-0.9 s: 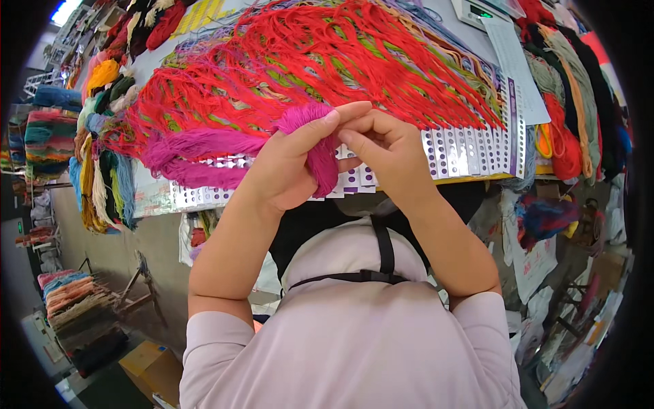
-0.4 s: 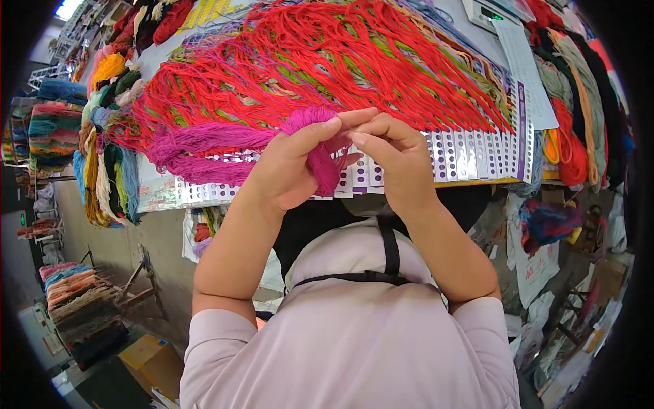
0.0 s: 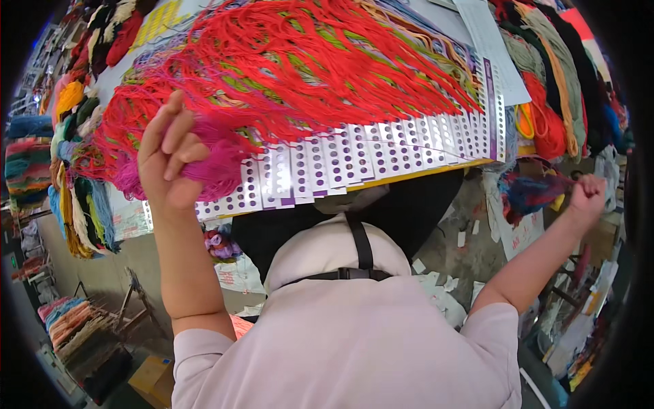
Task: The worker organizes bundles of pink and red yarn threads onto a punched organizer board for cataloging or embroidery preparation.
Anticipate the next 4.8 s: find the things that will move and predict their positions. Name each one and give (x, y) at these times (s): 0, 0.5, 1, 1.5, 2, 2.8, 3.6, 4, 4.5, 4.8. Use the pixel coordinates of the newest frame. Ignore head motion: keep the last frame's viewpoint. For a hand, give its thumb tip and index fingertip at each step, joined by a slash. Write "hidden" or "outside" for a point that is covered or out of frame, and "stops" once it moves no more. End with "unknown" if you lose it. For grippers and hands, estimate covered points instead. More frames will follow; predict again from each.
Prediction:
magenta yarn skein: (215, 158) (245, 133) (250, 125) (246, 126) (251, 154) (213, 149) (211, 150) (226, 161) (253, 121) (257, 123)
left hand: (164, 112)/(180, 92) (347, 136)/(349, 136) (354, 131)/(349, 140) (326, 121)/(341, 122) (255, 95)/(257, 95) (304, 110)/(337, 109) (306, 121)/(335, 113) (181, 103)/(182, 109) (358, 139)/(366, 139) (366, 133)/(355, 142)
right hand: (600, 176)/(599, 186) (365, 125)/(362, 116) (363, 128)/(360, 116) (367, 129)/(358, 112) (367, 136)/(357, 115) (314, 137)/(309, 137) (314, 139)/(313, 140) (497, 121)/(493, 115) (384, 126)/(378, 122) (377, 129)/(374, 116)

